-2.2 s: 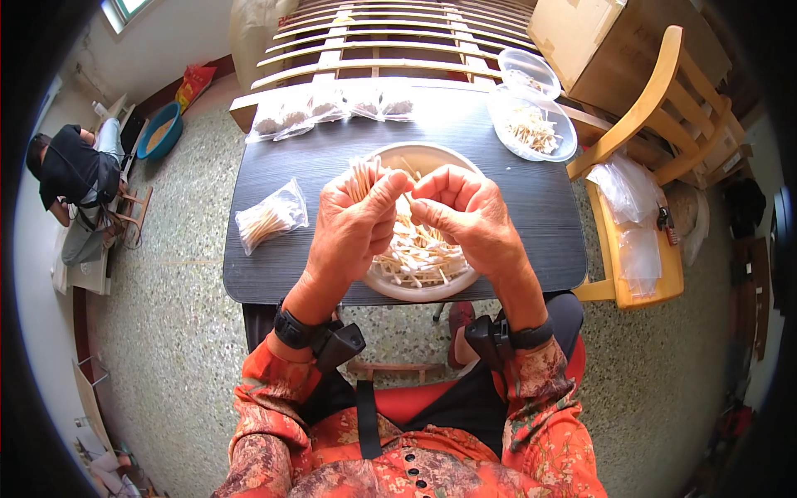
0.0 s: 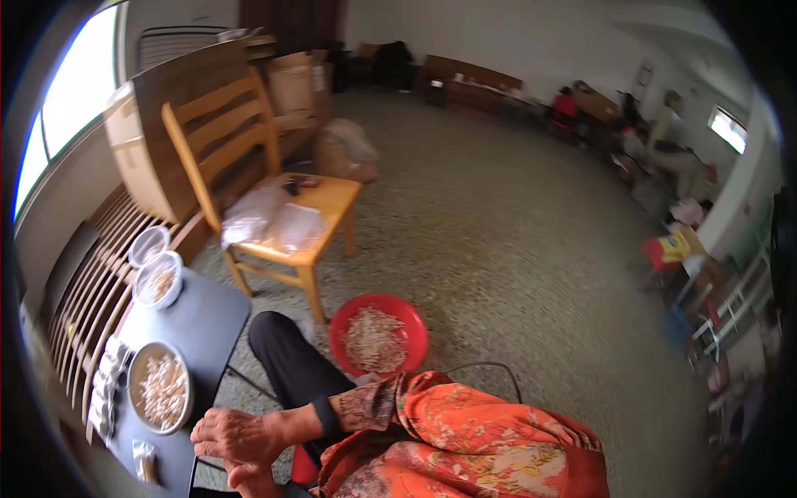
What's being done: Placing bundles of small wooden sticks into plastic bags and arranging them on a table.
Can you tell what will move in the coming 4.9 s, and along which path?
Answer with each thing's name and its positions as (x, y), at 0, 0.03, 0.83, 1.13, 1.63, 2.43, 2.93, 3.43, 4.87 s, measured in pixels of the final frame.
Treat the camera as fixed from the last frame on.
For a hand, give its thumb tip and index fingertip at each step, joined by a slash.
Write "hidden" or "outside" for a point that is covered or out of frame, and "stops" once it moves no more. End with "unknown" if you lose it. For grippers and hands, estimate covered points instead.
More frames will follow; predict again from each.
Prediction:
left hand: (227, 405)/(234, 389) (235, 406)/(242, 389) (262, 471)/(255, 449) (281, 475)/(263, 450) (282, 473)/(269, 448) (257, 461)/(259, 452) (215, 426)/(218, 430) (214, 434)/(211, 435) (257, 443)/(258, 442)
right hand: (239, 488)/(206, 445) (244, 487)/(211, 445) (264, 477)/(249, 446) (261, 477)/(249, 445) (262, 476)/(244, 455) (288, 486)/(236, 474) (192, 341)/(214, 361) (196, 326)/(197, 329) (248, 469)/(241, 454)

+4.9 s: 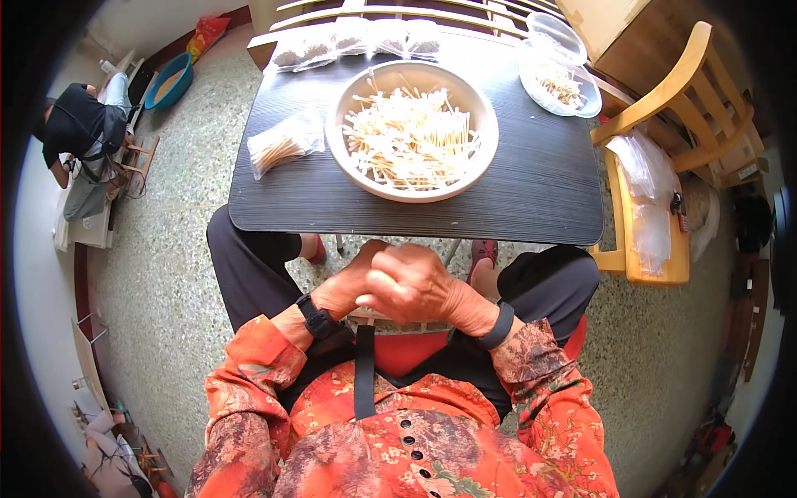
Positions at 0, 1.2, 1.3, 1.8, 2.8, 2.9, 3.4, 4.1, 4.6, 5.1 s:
left hand: (401, 280)/(401, 275) (403, 289)/(407, 278) (402, 288)/(406, 277) (405, 287)/(407, 276) (413, 290)/(412, 280) (410, 293)/(409, 284) (413, 299)/(412, 290) (404, 296)/(401, 286) (436, 277)/(425, 274) (450, 275)/(438, 274)
right hand: (365, 299)/(385, 287) (363, 303)/(351, 284) (362, 302)/(350, 283) (366, 301)/(357, 284) (368, 300)/(358, 284) (367, 298)/(358, 282) (369, 305)/(354, 281) (347, 315)/(333, 282) (458, 145)/(460, 140) (442, 149)/(443, 142)

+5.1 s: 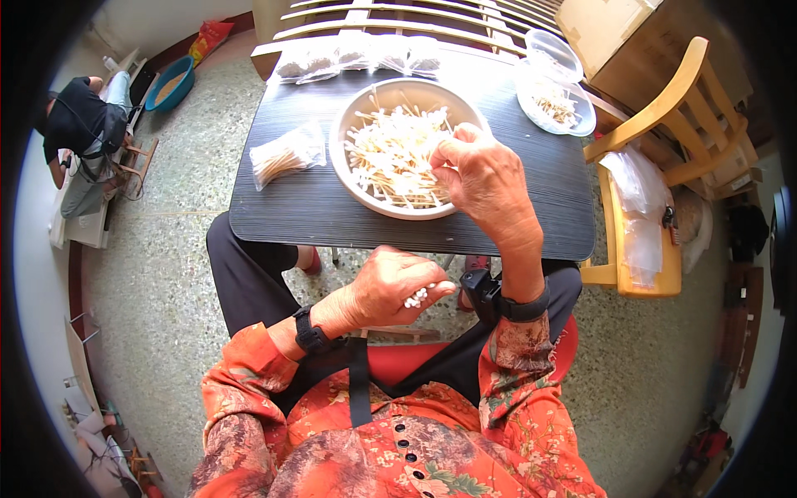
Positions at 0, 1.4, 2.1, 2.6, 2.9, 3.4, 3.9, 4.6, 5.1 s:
bundle of cotton swabs: (417, 298) (324, 185) (336, 191) (324, 193) (344, 193) (350, 202) (372, 238) (296, 179) (298, 177)
single cotton swab: hidden (386, 153) (393, 167) (392, 161) (404, 168) (406, 171) (412, 195) hidden hidden
left hand: (448, 288)/(436, 287) (374, 170)/(371, 168) (385, 175)/(384, 174) (358, 171)/(376, 199) (370, 174)/(397, 212) (390, 187)/(414, 193) (379, 179)/(417, 217) (298, 143)/(324, 186) (318, 150)/(347, 184)
right hand: (442, 167)/(443, 160) (417, 140)/(409, 147) (422, 146)/(420, 148) (424, 141)/(404, 137) (436, 135)/(421, 158) (445, 132)/(425, 150) (410, 161)/(398, 169) (439, 158)/(440, 150) (394, 178)/(400, 168)

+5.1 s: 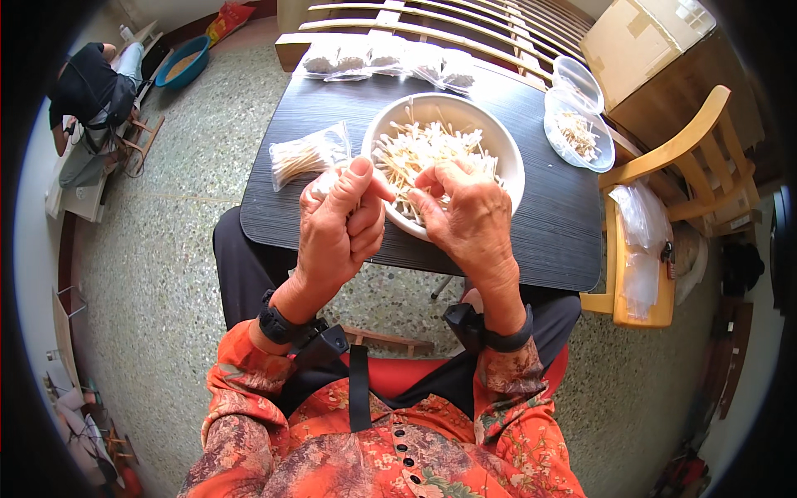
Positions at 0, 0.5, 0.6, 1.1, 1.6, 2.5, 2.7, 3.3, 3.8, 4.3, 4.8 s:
bundle of cotton swabs: (329, 187) (330, 185) (328, 184) (370, 188) (366, 193) (349, 194) (344, 195) (350, 193) (350, 201) (333, 198) (332, 198)
single cotton swab: hidden hidden (439, 173) (438, 178) (429, 177) (422, 177) (418, 182) (392, 192) (371, 201) hidden hidden
left hand: (353, 161)/(380, 200) (359, 161)/(385, 196) (361, 161)/(384, 191) (426, 194)/(423, 181) (429, 184)/(421, 183) (388, 175)/(404, 173) (395, 184)/(404, 181) (368, 170)/(404, 188) (329, 148)/(361, 185) (322, 150)/(355, 161) (323, 147)/(356, 156)
right hand: (421, 196)/(429, 186) (425, 186)/(428, 177) (436, 178)/(435, 174) (475, 153)/(465, 149) (463, 162)/(447, 179) (431, 183)/(430, 179) (431, 188)/(430, 186) (395, 205)/(403, 206) (501, 161)/(502, 157) (427, 185)/(428, 174) (435, 185)/(440, 178)

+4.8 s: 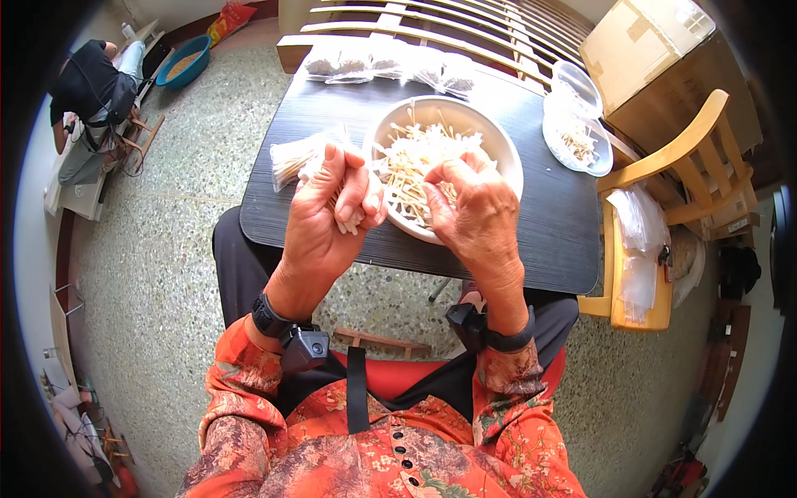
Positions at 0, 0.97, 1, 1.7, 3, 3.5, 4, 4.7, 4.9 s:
bundle of cotton swabs: (334, 199) (347, 192) (347, 192) (336, 188) (348, 197) (322, 185) (325, 193) (341, 193) (347, 197)
single cotton swab: hidden (424, 191) (424, 191) (411, 195) hidden (370, 206) hidden hidden hidden
left hand: (325, 148)/(358, 158) (400, 183)/(409, 173) (400, 183)/(409, 173) (372, 171)/(370, 190) (368, 180)/(403, 186) (336, 161)/(368, 182) (298, 142)/(332, 171) (356, 180)/(387, 212) (370, 187)/(395, 222)
right hand: (435, 187)/(440, 181) (433, 204)/(434, 206) (432, 205)/(434, 207) (402, 221)/(410, 201) (396, 212)/(410, 211) (389, 230)/(403, 205) (431, 189)/(433, 181) (421, 193)/(415, 182) (432, 181)/(432, 171)

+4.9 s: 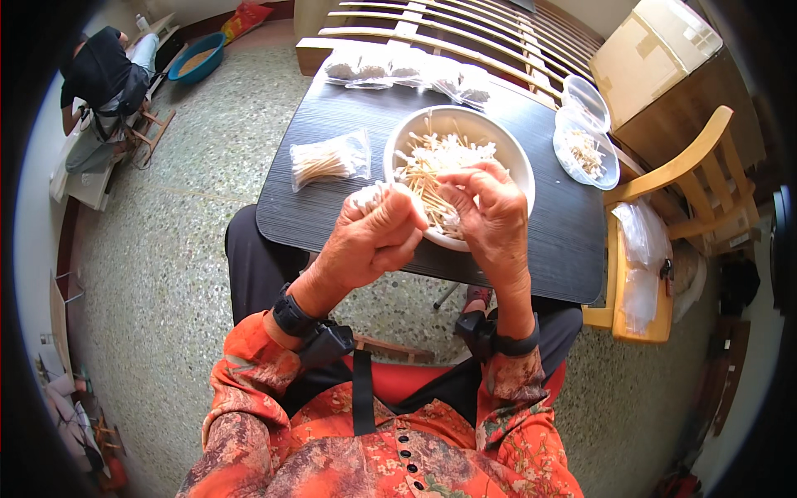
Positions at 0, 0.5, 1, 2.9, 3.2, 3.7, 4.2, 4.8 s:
bundle of cotton swabs: (367, 199) (358, 191) (359, 203) (362, 202) (357, 198) (348, 193) (387, 223) (342, 202)
single cotton swab: hidden (490, 171) (424, 193) (412, 208) (405, 212) (394, 218) hidden hidden
left hand: (391, 191)/(413, 225) (389, 183)/(407, 196) (413, 205)/(418, 191) (380, 189)/(410, 200) (377, 184)/(406, 198) (373, 179)/(404, 199) (423, 222)/(437, 250) (447, 293)/(457, 246)
right hand: (448, 187)/(448, 178) (503, 162)/(494, 160) (464, 181)/(449, 187) (404, 219)/(417, 216) (393, 226)/(402, 205) (407, 222)/(415, 212) (425, 232)/(439, 180) (343, 308)/(359, 227)

